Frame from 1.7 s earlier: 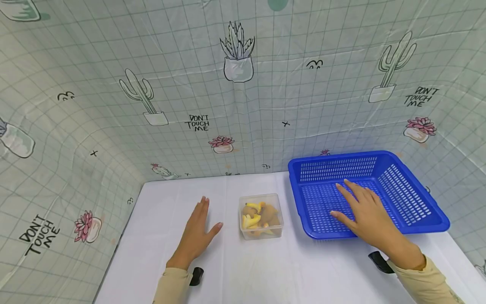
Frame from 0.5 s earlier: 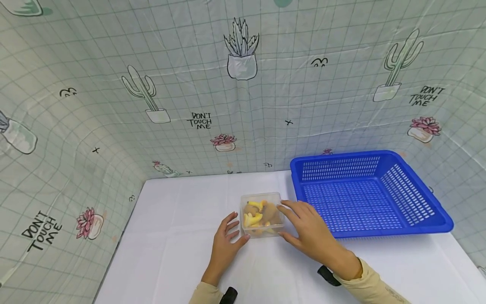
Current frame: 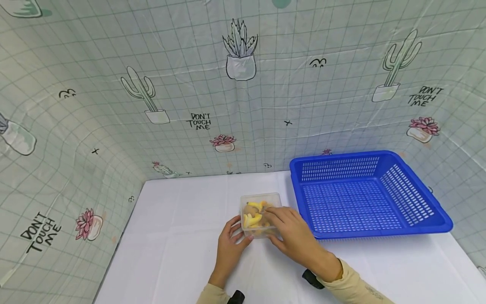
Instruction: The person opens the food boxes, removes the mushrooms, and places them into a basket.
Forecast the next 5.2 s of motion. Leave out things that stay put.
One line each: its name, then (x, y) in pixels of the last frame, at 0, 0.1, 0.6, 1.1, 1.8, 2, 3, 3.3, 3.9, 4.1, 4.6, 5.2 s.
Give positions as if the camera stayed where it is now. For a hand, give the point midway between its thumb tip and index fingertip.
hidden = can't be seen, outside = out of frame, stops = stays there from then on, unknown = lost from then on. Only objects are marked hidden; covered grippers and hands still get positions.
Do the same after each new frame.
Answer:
left hand: (249, 224) (249, 223) (249, 224) (249, 223) (249, 223) (250, 223) (251, 223) (251, 223) (250, 223) (250, 224) (249, 223) (244, 214)
right hand: (267, 224) (266, 224) (263, 225) (264, 223) (263, 225) (263, 225) (264, 225) (264, 225) (263, 225) (263, 225) (261, 218) (259, 209)

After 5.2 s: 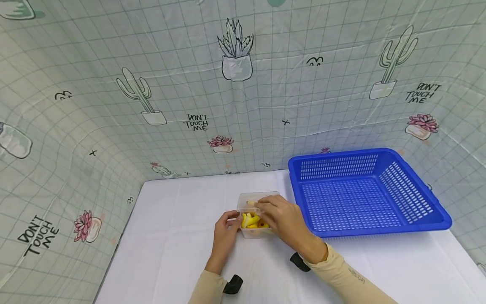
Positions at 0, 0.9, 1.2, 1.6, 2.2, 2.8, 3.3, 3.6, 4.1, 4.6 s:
clear plastic food box lid: (258, 202) (258, 190) (258, 186) stops
right hand: (258, 208) (262, 185) (262, 178) (261, 173) (261, 167) (259, 176) (254, 208) (254, 214) (256, 218) (255, 220)

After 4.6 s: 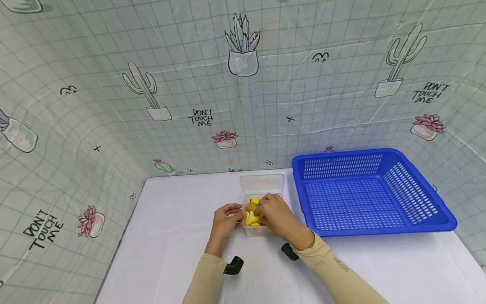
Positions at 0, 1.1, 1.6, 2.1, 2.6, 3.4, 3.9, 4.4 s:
small yellow mushroom: (254, 219) (271, 207) (306, 193) (333, 180) (333, 170) (321, 202) stops
right hand: (258, 218) (279, 207) (313, 196) (338, 185) (339, 174) (304, 189) (272, 208) (259, 216)

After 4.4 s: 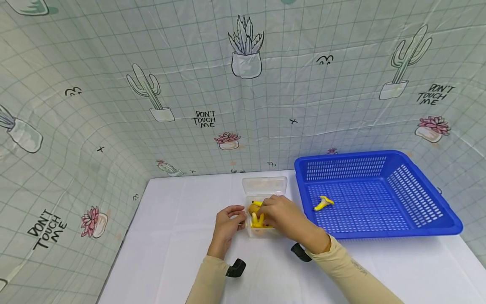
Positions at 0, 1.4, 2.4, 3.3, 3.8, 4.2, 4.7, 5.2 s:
small yellow mushroom: (260, 220) (259, 221) (257, 222) (272, 209) (300, 195) (319, 188) (328, 180) (316, 208)
right hand: (262, 218) (259, 222) (260, 219) (277, 209) (304, 197) (323, 188) (331, 179) (328, 174)

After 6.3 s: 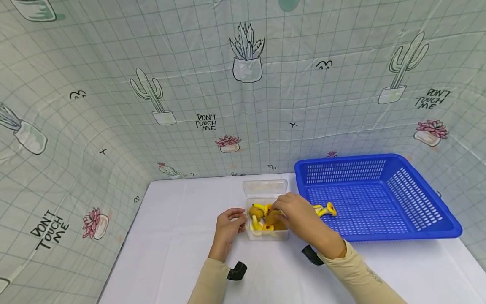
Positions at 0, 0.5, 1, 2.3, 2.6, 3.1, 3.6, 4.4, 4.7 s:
small yellow mushroom: (257, 225) (257, 225) (257, 225) (258, 224) (258, 224) (256, 223) (259, 217) (288, 199) (303, 192)
right hand: (275, 213) (263, 216) (257, 218) (260, 218) (261, 219) (260, 218) (266, 211) (300, 197) (312, 190)

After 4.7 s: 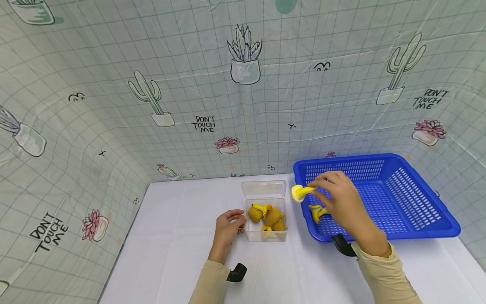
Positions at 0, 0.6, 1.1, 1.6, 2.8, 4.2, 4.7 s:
small yellow mushroom: (301, 193) (321, 185) (318, 190) (315, 195) stops
large ochre mushroom: (273, 217) (273, 217) (273, 217) (273, 217) (273, 218) (283, 209) (303, 204)
right hand: (311, 190) (329, 175) (297, 199) (278, 214) (274, 214) (286, 196) (306, 192)

